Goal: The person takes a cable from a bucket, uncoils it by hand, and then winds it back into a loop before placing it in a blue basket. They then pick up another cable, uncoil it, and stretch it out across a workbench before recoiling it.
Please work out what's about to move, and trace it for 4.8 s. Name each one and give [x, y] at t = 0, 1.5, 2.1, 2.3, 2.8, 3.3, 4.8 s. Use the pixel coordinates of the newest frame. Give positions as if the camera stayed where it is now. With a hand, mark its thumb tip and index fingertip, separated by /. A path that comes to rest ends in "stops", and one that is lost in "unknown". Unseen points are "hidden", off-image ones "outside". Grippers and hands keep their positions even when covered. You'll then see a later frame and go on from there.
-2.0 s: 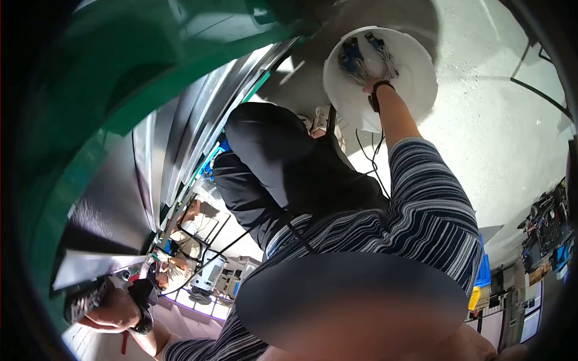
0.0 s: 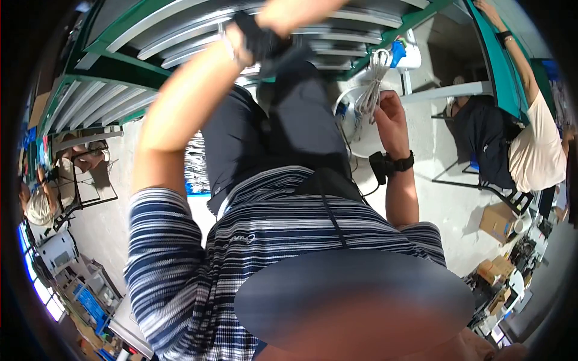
coiled silver cable with blue adapter: [373, 86] [260, 92] [256, 87] [246, 91] [255, 102] [252, 100] [258, 116]
left hand: outside [243, 117]/[240, 100] [231, 102]/[229, 91] [221, 104]/[218, 91] [232, 109]/[231, 96] [230, 103]/[230, 96] [236, 117]/[234, 108]
right hand: [371, 106]/[375, 100] [275, 80]/[261, 84] [259, 113]/[252, 109] [282, 116]/[278, 102] [281, 106]/[278, 89] [282, 103]/[274, 91] [281, 119]/[282, 111]

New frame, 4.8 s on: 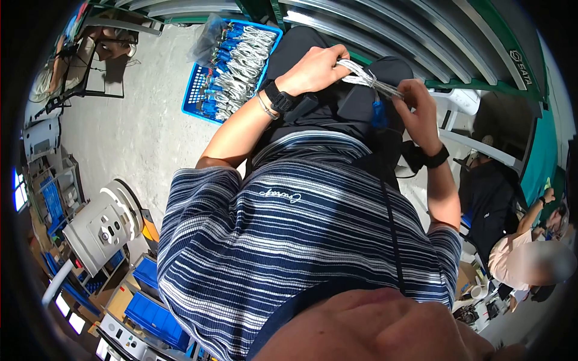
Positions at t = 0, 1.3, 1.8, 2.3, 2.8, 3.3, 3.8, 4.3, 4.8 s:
coiled silver cable with blue adapter: [371, 82] [368, 84] [369, 89] [374, 92] [375, 93] [377, 95] [372, 83] [383, 67] [390, 79]
left hand: [346, 69]/[345, 59] [344, 73]/[350, 60] [343, 88]/[357, 67] [357, 104]/[360, 90] [353, 98]/[357, 88] [367, 109]/[361, 106] [372, 93]/[372, 100] [376, 92]/[376, 94] [376, 100]/[376, 107]
right hand: [393, 99]/[400, 93] [389, 107]/[391, 85] [389, 105]/[388, 89] [394, 103]/[397, 83] [396, 103]/[396, 84] [397, 94]/[394, 77] [378, 93]/[378, 76] [390, 72]/[402, 66] [390, 85]/[372, 76]

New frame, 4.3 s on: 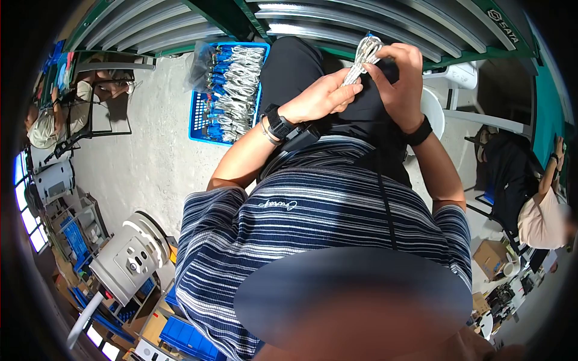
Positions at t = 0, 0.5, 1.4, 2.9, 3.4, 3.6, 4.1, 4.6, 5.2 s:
coiled silver cable with blue adapter: [361, 61] [370, 71] [368, 59] [376, 64] [376, 60] [376, 60] [372, 72] stops
left hand: [360, 88]/[362, 90] [360, 95]/[363, 102] [366, 91]/[362, 96] [362, 95]/[365, 104] [367, 95]/[364, 77] [369, 97]/[367, 86] [352, 74]/[376, 99] [358, 91]/[369, 102] [365, 111]/[368, 107]
right hand: [368, 64]/[379, 56] [371, 77]/[353, 72] [376, 63]/[352, 65] [376, 75]/[361, 66] [366, 61]/[352, 67] [373, 62]/[352, 66] [391, 48]/[363, 55] [380, 52]/[356, 60] [397, 51]/[359, 60]

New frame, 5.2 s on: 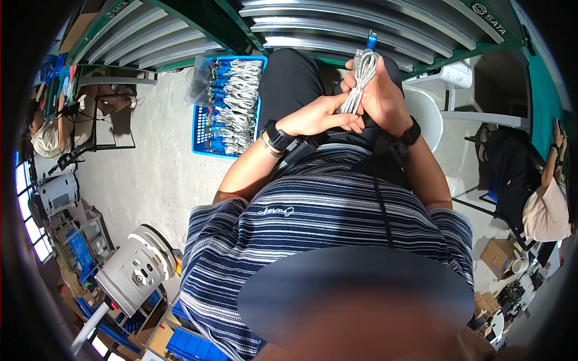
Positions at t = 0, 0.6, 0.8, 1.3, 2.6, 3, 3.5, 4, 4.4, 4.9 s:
coiled silver cable with blue adapter: [359, 81] [345, 82] [344, 85] [352, 94] [346, 104] [337, 91] [351, 101] [370, 103] [356, 114] [357, 114]
left hand: [358, 117]/[362, 113] [347, 93]/[349, 68] [341, 95]/[343, 73] [341, 89]/[343, 69] [337, 78]/[331, 68] [316, 66]/[318, 63] [340, 84]/[341, 84] [318, 87]/[333, 63] [352, 112]/[353, 98] [349, 96]/[358, 88]
right hand: [384, 56]/[349, 68] [340, 97]/[344, 76] [340, 103]/[340, 91] [356, 87]/[335, 85] [348, 87]/[329, 90] [357, 92]/[341, 77] [338, 109]/[334, 92] [351, 111]/[353, 103] [343, 115]/[349, 97] [343, 110]/[350, 93]

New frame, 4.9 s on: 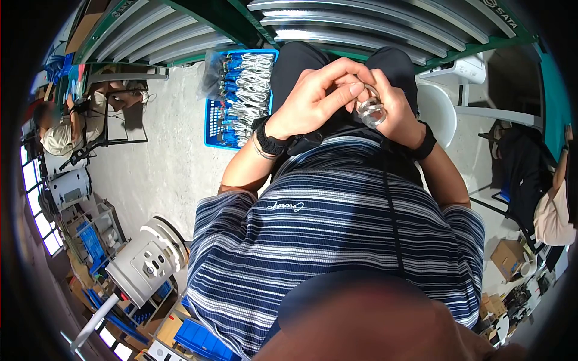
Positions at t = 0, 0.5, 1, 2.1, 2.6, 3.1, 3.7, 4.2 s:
coiled silver cable with blue adapter: [369, 107] [371, 110] [386, 74] [381, 71] [376, 87] [368, 55] [370, 55] [354, 75]
left hand: [360, 88]/[370, 81] [367, 131]/[382, 87] [365, 81]/[373, 54] [380, 96]/[382, 96] [374, 104]/[368, 91] [353, 79]/[349, 64] [346, 81]/[348, 67] [344, 88]/[338, 77]
right hand: [355, 103]/[362, 86] [350, 113]/[353, 99] [366, 80]/[362, 70] [400, 43]/[368, 40] [408, 31]/[407, 60] [402, 53]/[389, 52] [365, 66]/[365, 67] [368, 75]/[372, 74]

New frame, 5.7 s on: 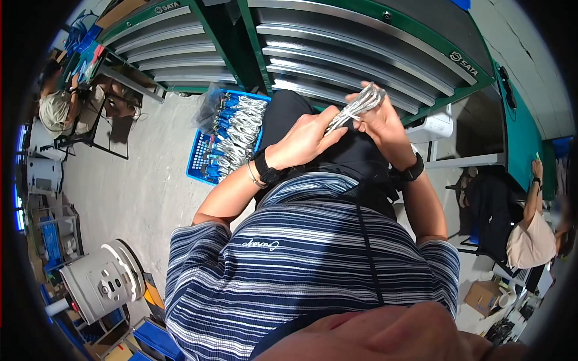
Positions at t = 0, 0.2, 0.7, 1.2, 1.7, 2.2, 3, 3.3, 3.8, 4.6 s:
coiled silver cable with blue adapter: [352, 110] [355, 110] [363, 113] [358, 120] [334, 110] [349, 127] [334, 121] [326, 125] stops
left hand: [343, 134]/[338, 122] [351, 133]/[352, 112] [349, 135]/[341, 124] [340, 129]/[342, 116] [338, 110]/[349, 114] [351, 145]/[353, 143] [323, 132]/[312, 125] [318, 136]/[305, 130] [319, 139]/[303, 135] [320, 139]/[303, 134]
right hand: [364, 110]/[362, 86] [349, 121]/[349, 98] [363, 114]/[359, 105] [383, 112]/[370, 109] [339, 155]/[335, 130] [357, 120]/[344, 112] [378, 137]/[376, 118] [371, 148]/[373, 126] [376, 151]/[379, 131] [376, 156]/[380, 134]

